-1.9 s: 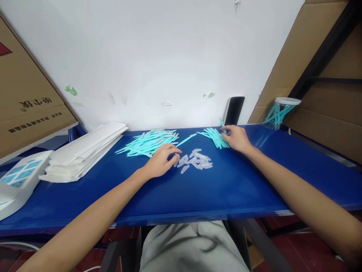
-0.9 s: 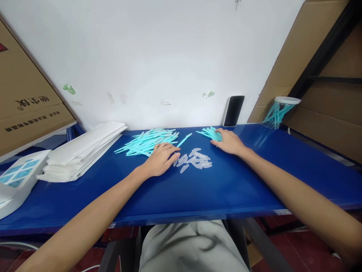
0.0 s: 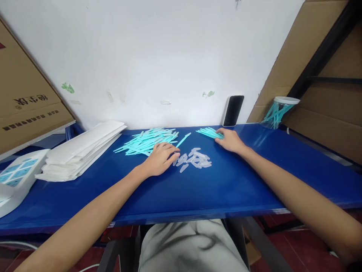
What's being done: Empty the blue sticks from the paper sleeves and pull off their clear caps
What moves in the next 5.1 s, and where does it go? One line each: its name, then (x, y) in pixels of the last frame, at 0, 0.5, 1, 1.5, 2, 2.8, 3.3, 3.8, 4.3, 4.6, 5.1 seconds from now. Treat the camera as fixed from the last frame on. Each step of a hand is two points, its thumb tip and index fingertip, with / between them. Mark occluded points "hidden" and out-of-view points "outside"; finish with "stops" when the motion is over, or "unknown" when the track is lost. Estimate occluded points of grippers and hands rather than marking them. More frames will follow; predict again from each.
blue stick: (183, 140) (183, 140) (183, 140) (183, 140) (183, 140) (183, 140) (183, 140) (183, 140) (183, 140) (185, 139) (197, 135)
right hand: (216, 139)/(215, 133) (217, 138)/(217, 133) (217, 138)/(217, 132) (213, 141)/(216, 136) (214, 139)/(218, 137) (208, 139)/(214, 130) (205, 135)/(218, 126) (206, 133)/(217, 128) (191, 138)/(191, 141) (181, 148)/(178, 146) (201, 140)/(197, 141)

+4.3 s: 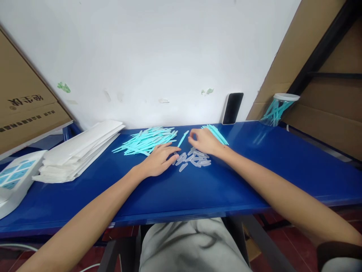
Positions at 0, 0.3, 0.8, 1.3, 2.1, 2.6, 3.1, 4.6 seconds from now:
blue stick: (183, 139) (184, 138) (196, 133) (195, 138) (178, 146) (180, 146) (202, 127) hidden
clear cap: (187, 132) (187, 132) (189, 129) (186, 135) (169, 145) (172, 146) (176, 151) hidden
left hand: (179, 156)/(182, 151) (180, 157)/(183, 152) (180, 155)/(183, 154) (172, 154)/(181, 154) (171, 144)/(170, 151) (173, 145)/(171, 153) (175, 149)/(175, 154) (161, 146)/(162, 146)
right hand: (190, 137)/(190, 140) (180, 147)/(177, 145) (200, 138)/(197, 140) (201, 143)/(198, 142) (182, 146)/(180, 148) (182, 147)/(183, 150) (202, 129)/(199, 132) (211, 128)/(210, 128)

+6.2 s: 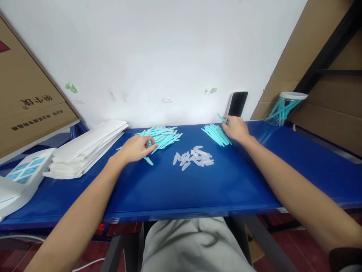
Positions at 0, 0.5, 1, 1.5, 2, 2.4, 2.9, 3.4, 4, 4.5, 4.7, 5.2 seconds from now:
blue stick: (226, 122) (226, 134) hidden hidden hidden hidden hidden hidden hidden hidden hidden hidden
blue stick: (144, 156) (173, 141) (180, 133) (181, 141) (185, 145) (183, 143) (226, 125) hidden hidden hidden hidden hidden
clear cap: hidden hidden (167, 146) (168, 141) (174, 148) (174, 145) (178, 154) hidden hidden hidden hidden hidden
blue stick: hidden hidden hidden hidden hidden hidden hidden hidden (158, 146) (162, 143) (174, 137) (187, 134)
left hand: (157, 146)/(153, 148) (163, 147)/(162, 149) (172, 146)/(172, 147) (177, 151)/(175, 145) (175, 152)/(174, 149) (174, 147)/(170, 153) (177, 156)/(171, 161) (164, 148)/(163, 139) (162, 146)/(160, 147) (159, 146)/(159, 150) (162, 145)/(163, 149) (179, 152)/(178, 153)
right hand: (225, 123)/(222, 119) (225, 131)/(225, 131) (195, 132)/(192, 129) (189, 141)/(187, 147) (192, 145)/(190, 147) (187, 144)/(189, 145) (227, 127)/(225, 129) (226, 132)/(225, 133) (221, 131)/(222, 134) (209, 126)/(206, 131) (190, 138)/(190, 144) (180, 141)/(182, 148)

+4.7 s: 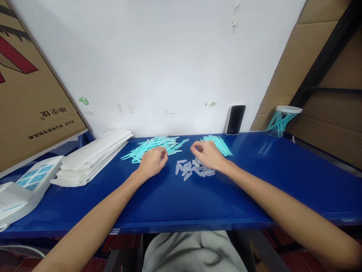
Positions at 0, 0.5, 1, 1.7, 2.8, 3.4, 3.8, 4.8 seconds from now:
blue stick: (176, 147) (189, 144) (186, 156) (223, 137) hidden hidden hidden hidden
clear cap: hidden (185, 164) (175, 156) (180, 162) hidden hidden hidden hidden
blue stick: hidden hidden hidden hidden (162, 151) (178, 148) (177, 146) (176, 151)
clear cap: hidden hidden hidden hidden hidden (187, 142) (183, 138) (165, 147)
left hand: (165, 155)/(165, 158) (181, 162)/(181, 163) (177, 156)/(176, 160) (177, 162)/(176, 163) (165, 151)/(165, 151) (171, 153)/(172, 154) (173, 153)/(173, 154) (182, 154)/(180, 160)
right hand: (192, 148)/(192, 154) (183, 151)/(184, 158) (189, 157)/(193, 165) (224, 138)/(221, 137) (219, 135)/(219, 138) (231, 127)/(236, 133) (230, 126)/(235, 135) (189, 159)/(178, 153)

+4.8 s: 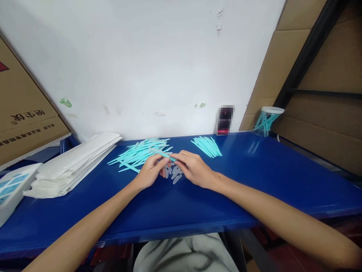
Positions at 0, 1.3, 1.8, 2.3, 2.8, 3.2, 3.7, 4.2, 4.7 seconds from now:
blue stick: (163, 154) (214, 141) hidden hidden hidden hidden hidden hidden hidden
clear cap: (154, 150) (164, 167) hidden hidden hidden hidden hidden hidden hidden
blue stick: hidden hidden (149, 163) (152, 169) (160, 163) (163, 155) (178, 155) (197, 133) (216, 144)
clear cap: hidden hidden hidden hidden hidden (151, 145) (166, 153) (145, 143) (170, 162)
left hand: (170, 158)/(169, 163) (158, 157)/(158, 158) (154, 163)/(146, 169) (156, 157)/(149, 168) (145, 142)/(156, 165) (144, 138)/(158, 154) (169, 151)/(158, 160) (152, 140)/(144, 150) (172, 161)/(165, 168)
right hand: (177, 162)/(166, 156) (212, 141)/(213, 139) (210, 142)/(212, 142) (196, 141)/(199, 142) (160, 189)/(164, 181) (173, 165)/(178, 178) (182, 157)/(188, 162) (200, 136)/(205, 147) (214, 142)/(219, 146)

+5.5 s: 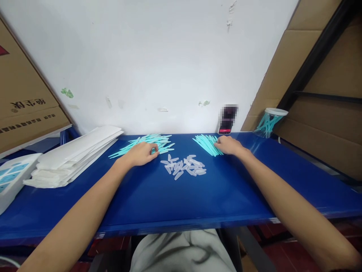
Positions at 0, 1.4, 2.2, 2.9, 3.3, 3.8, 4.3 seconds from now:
blue stick: hidden hidden hidden hidden hidden (152, 155) (146, 170)
left hand: (158, 153)/(157, 154) (160, 152)/(159, 151) (160, 154)/(156, 153) (154, 156)/(154, 151) (152, 155)/(151, 156) (154, 157)/(150, 158) (158, 146)/(155, 151)
right hand: (216, 145)/(218, 148) (215, 143)/(216, 144) stops

